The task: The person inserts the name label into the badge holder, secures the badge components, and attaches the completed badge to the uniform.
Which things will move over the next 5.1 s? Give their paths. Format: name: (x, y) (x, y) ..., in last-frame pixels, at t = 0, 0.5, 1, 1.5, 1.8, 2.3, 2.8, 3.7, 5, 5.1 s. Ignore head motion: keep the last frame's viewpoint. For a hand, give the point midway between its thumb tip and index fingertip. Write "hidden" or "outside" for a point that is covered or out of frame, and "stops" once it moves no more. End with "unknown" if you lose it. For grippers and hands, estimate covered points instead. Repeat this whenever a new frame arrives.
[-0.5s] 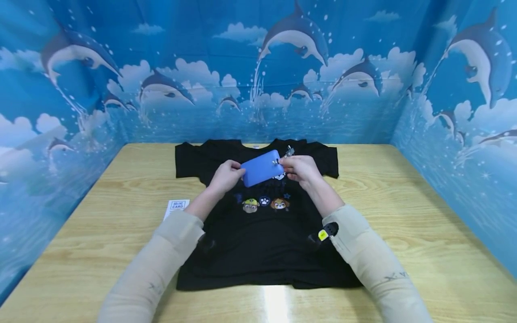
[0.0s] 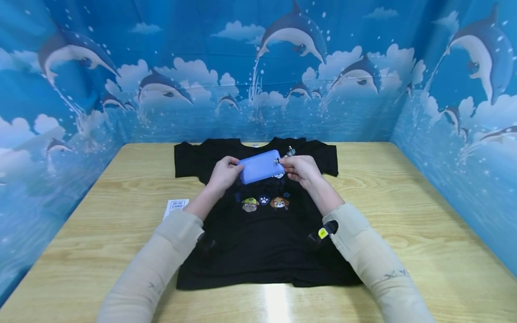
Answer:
blue badge holder frame with clear window: (261, 167) (260, 168) (259, 166) (257, 164) (256, 164) (256, 167) (257, 170) (257, 169) (253, 177) (250, 181)
blue badge backing plate: (261, 167) (260, 168) (259, 166) (257, 164) (256, 164) (256, 167) (257, 170) (257, 169) (253, 177) (250, 181)
metal badge clip with clear strap: (287, 155) (287, 157) (286, 158) (271, 178) (261, 190) (244, 212) (242, 227) stops
right hand: (280, 160) (279, 162) (280, 165) (273, 177) (262, 195) (249, 221) (247, 230) (247, 198) (256, 191) (255, 194)

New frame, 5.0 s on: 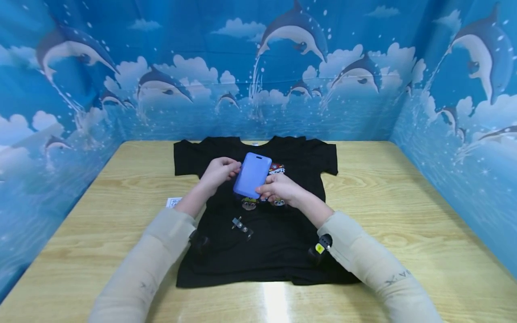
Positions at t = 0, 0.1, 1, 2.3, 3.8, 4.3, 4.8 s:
right hand: (256, 190) (255, 193) (257, 188) (267, 175) (276, 170) stops

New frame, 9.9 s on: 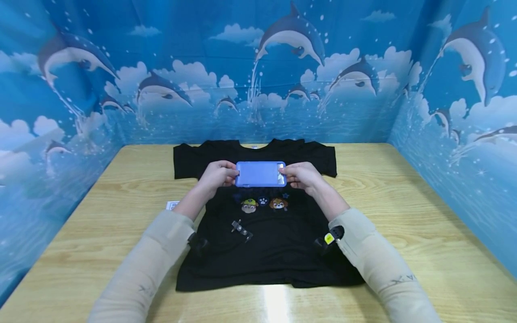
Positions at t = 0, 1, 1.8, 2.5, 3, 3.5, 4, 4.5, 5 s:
blue badge backing plate: (257, 174) (254, 173) (253, 174) (252, 174) (251, 174) (249, 174) (247, 174) stops
left hand: (236, 171) (234, 170) (233, 171) (232, 172) (230, 171) (229, 171) (227, 171) stops

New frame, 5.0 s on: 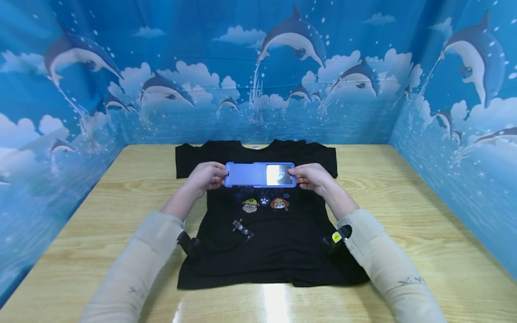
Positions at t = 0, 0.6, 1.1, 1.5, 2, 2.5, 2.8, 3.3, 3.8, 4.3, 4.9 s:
blue badge backing plate: (246, 175) (246, 176) (240, 175) (235, 178) (225, 190) (220, 192) stops
white printed name label: (175, 203) (175, 203) (175, 203) (175, 203) (175, 203) (175, 203) (175, 203) (175, 203) (175, 203) (175, 203) (185, 211)
left hand: (226, 171) (227, 172) (221, 172) (216, 174) (208, 180) (200, 185) (196, 185) (188, 187) (177, 194) (173, 205) (169, 206)

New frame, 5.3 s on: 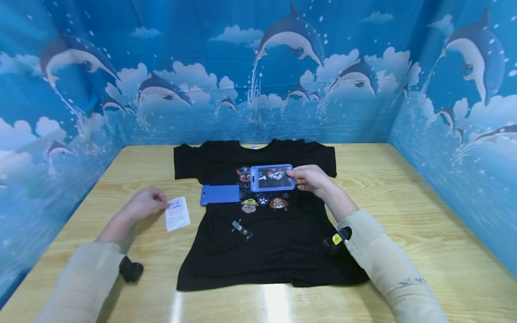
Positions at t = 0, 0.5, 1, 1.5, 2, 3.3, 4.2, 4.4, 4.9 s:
white printed name label: (177, 214) (176, 213) (176, 209) (185, 194) (199, 185) (213, 171) (231, 171) (235, 172) (244, 175)
left hand: (166, 206) (165, 203) (164, 198) (170, 186) (181, 182) (196, 177) (214, 175) (220, 175) (229, 177)

